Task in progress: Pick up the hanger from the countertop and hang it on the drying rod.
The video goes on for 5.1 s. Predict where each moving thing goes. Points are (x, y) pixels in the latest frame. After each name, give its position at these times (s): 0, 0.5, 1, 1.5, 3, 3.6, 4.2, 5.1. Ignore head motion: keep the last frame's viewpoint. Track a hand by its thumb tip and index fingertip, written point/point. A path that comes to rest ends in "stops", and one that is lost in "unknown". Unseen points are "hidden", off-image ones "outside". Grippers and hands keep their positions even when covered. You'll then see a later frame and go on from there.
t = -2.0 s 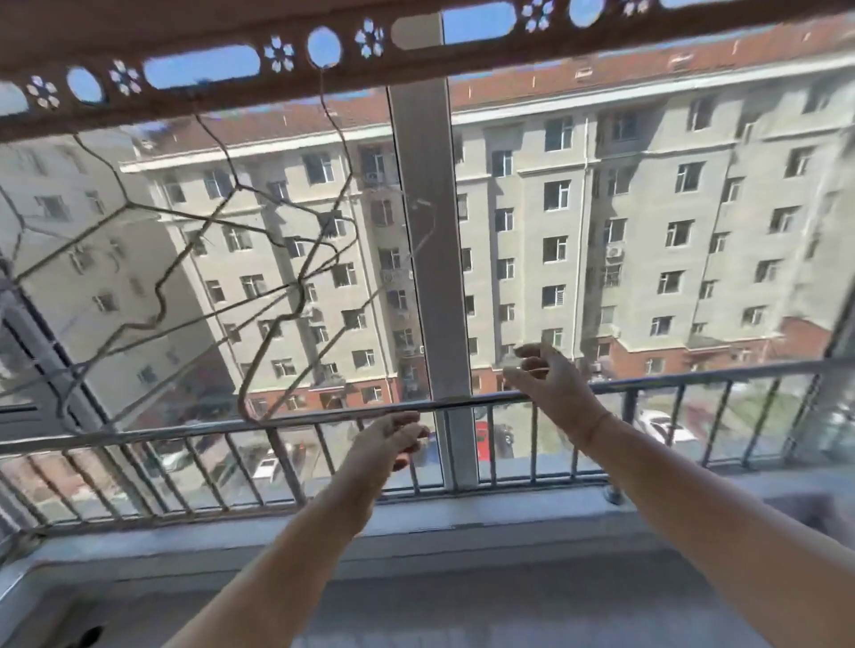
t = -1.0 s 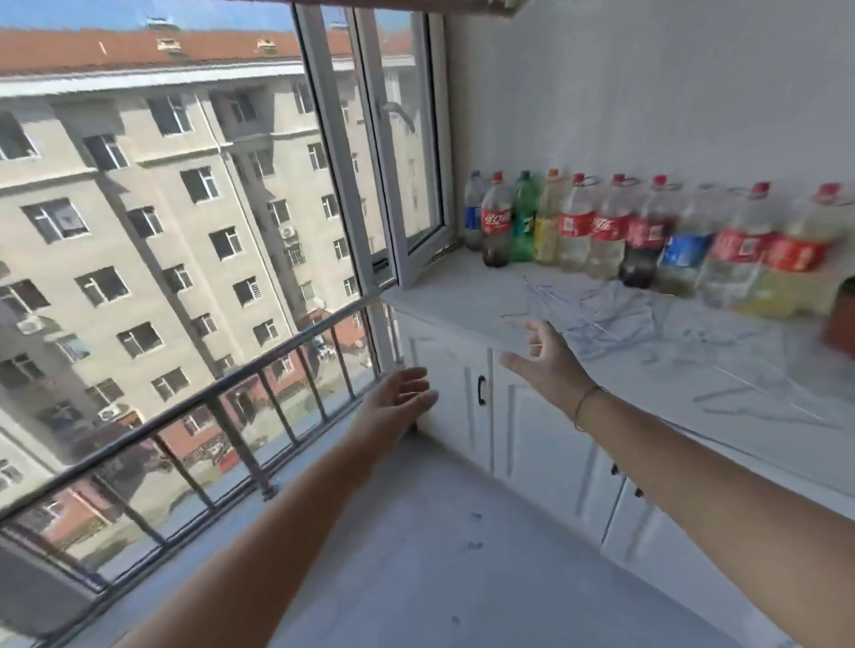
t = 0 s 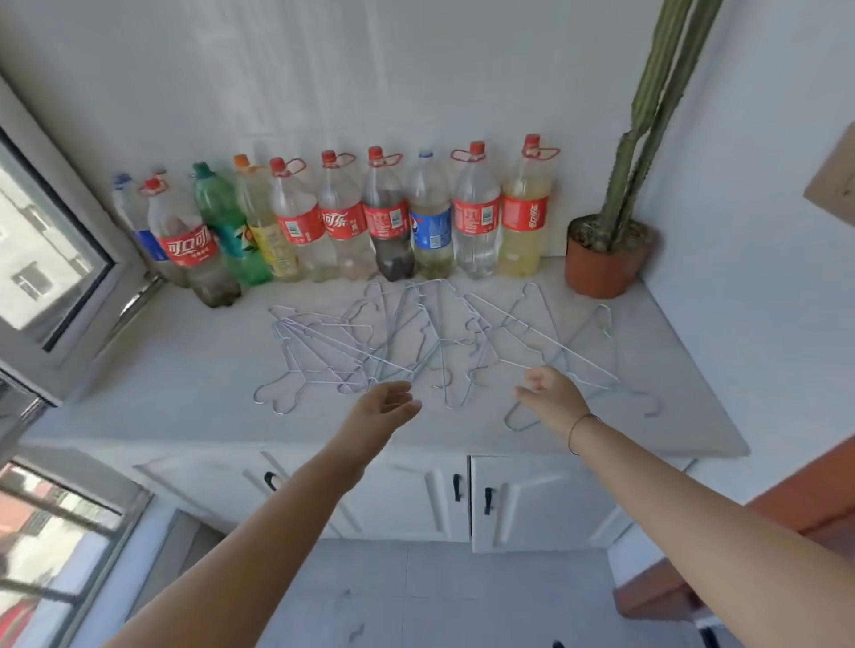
pale lavender wire hanger: (462, 367) (462, 367) (476, 360) (469, 342) (272, 360) (208, 416) (202, 419) outside
pale blue wire hanger: (327, 361) (327, 361) (327, 361) (327, 361) (327, 361) (341, 361) (327, 353) (263, 379)
left hand: (419, 404)/(414, 387) (475, 348)/(466, 345) (493, 342)/(482, 344) (481, 307)/(483, 316) (263, 322)/(272, 307) (193, 371)/(200, 358) (175, 375)/(181, 357) outside
right hand: (514, 390)/(523, 378) (515, 347)/(528, 355) (498, 330)/(499, 327) (499, 292)/(493, 293) (359, 344)/(359, 350) (332, 376)/(321, 381) (288, 314)/(285, 313) (188, 375)/(176, 386)

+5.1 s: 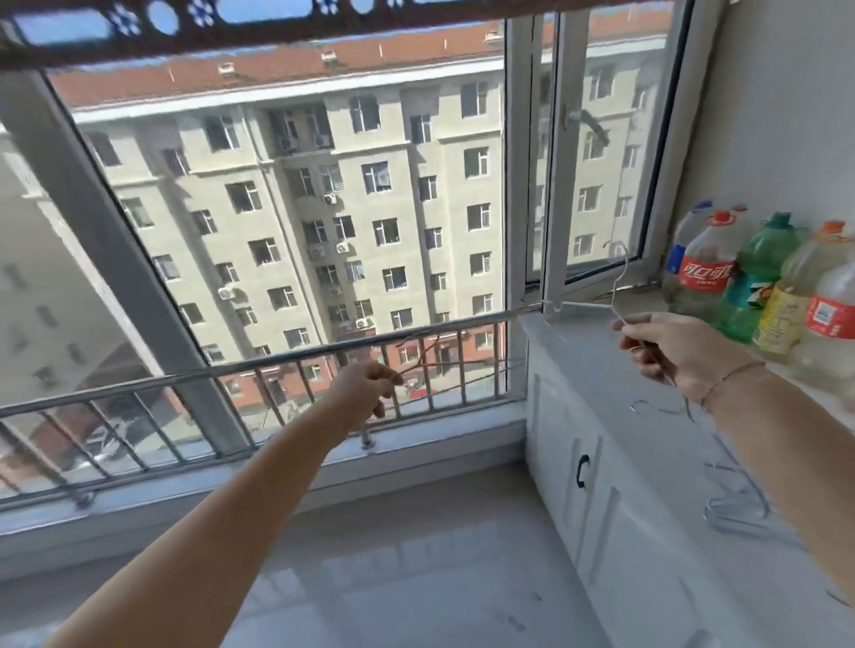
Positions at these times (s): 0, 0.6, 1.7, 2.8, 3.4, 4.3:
pale lavender wire hanger: (401, 381) (257, 529) outside outside outside outside
pale blue wire hanger: (657, 374) (278, 546) outside outside outside outside
left hand: (388, 384)/(402, 385) (174, 485)/(175, 492) outside outside outside (121, 415)/(143, 383)
right hand: (625, 332)/(615, 331) (212, 482)/(190, 487) outside outside outside (179, 379)/(226, 344)

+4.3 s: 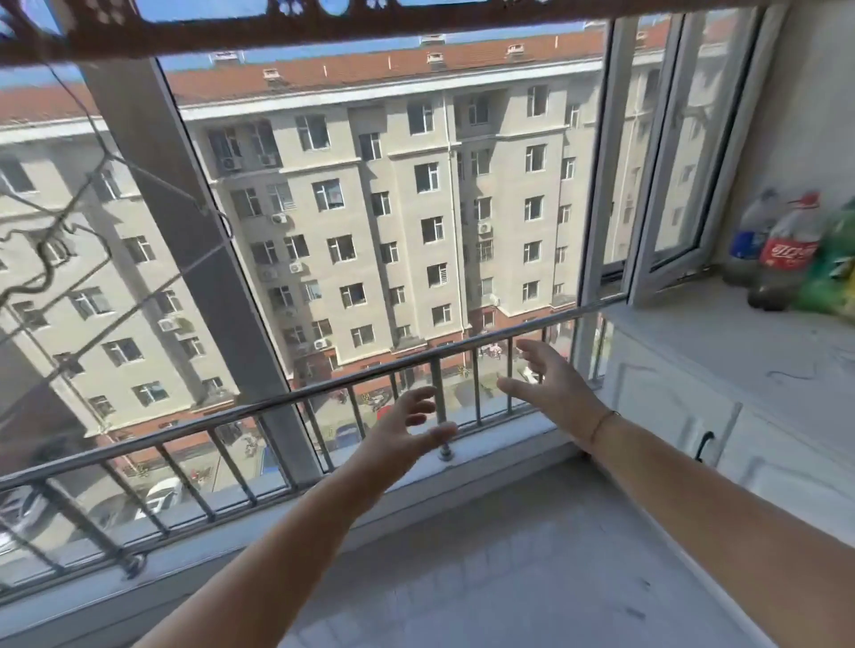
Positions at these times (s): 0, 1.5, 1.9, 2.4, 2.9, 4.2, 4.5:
pink wire hanger: hidden outside outside outside outside (774, 342) (780, 344)
left hand: (456, 423)/(440, 388) outside outside outside/(854, 350) outside (772, 320)/(784, 319) (773, 326)/(788, 325)
right hand: (496, 378)/(512, 339) outside outside outside outside outside outside

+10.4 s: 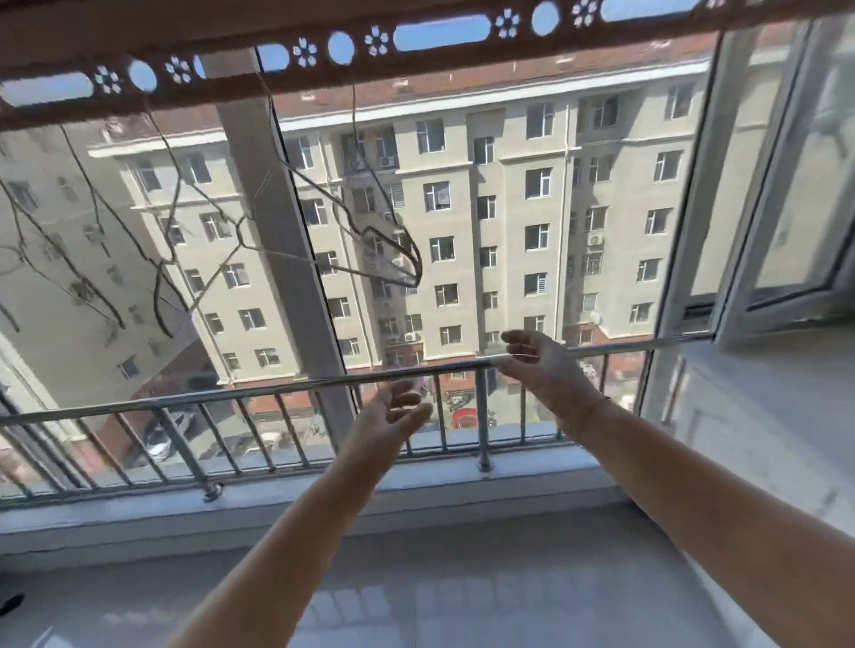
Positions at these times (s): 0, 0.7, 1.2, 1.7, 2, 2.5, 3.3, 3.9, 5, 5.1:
left hand: (430, 403)/(418, 383) (823, 622)/(800, 550) outside outside outside outside outside outside outside outside
right hand: (494, 358)/(499, 336) outside outside outside outside outside unknown

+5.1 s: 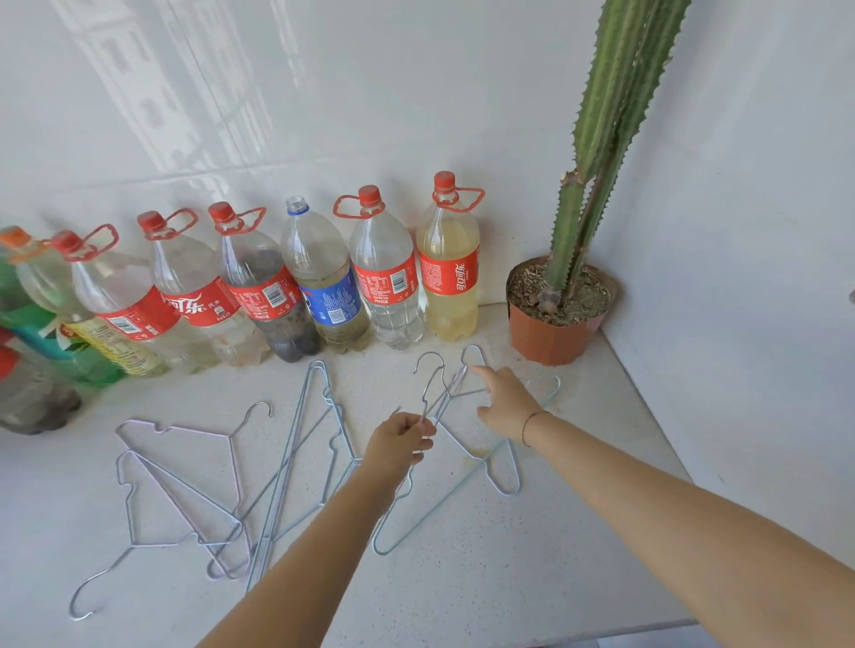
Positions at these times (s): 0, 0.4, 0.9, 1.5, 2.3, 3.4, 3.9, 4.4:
light pink wire hanger: (412, 452) (394, 477) (327, 481) outside hidden hidden hidden hidden
teal wire hanger: (470, 454) (457, 458) (436, 460) (335, 606) hidden hidden hidden hidden
left hand: (422, 425)/(433, 428) (397, 420)/(412, 423) (325, 417)/(335, 418) outside unknown
right hand: (482, 405)/(469, 368) (458, 412)/(465, 404) (447, 426)/(468, 426) (252, 604)/(207, 594) unknown

